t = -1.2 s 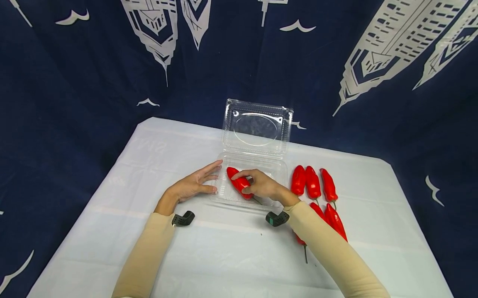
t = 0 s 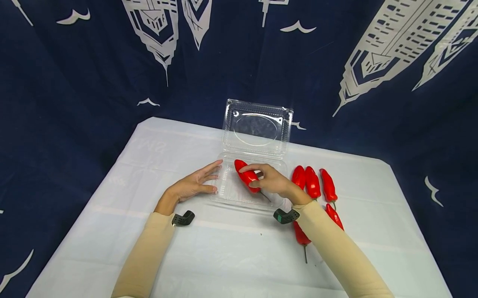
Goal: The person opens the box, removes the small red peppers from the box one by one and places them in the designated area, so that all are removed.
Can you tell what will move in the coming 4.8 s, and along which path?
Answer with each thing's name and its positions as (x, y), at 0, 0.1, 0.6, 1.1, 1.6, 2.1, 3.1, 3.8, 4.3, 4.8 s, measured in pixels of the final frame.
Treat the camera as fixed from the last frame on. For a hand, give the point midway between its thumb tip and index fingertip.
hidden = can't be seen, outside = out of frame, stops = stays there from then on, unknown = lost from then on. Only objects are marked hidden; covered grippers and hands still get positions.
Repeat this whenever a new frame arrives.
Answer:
red pepper: (247, 176) (248, 175) (259, 169) (274, 165) (290, 166) (309, 165) (338, 176) (344, 182) (343, 186) (339, 187)
right hand: (251, 179) (252, 178) (262, 172) (276, 168) (293, 168) (312, 166) (339, 174) (345, 179) (344, 185) (342, 187)

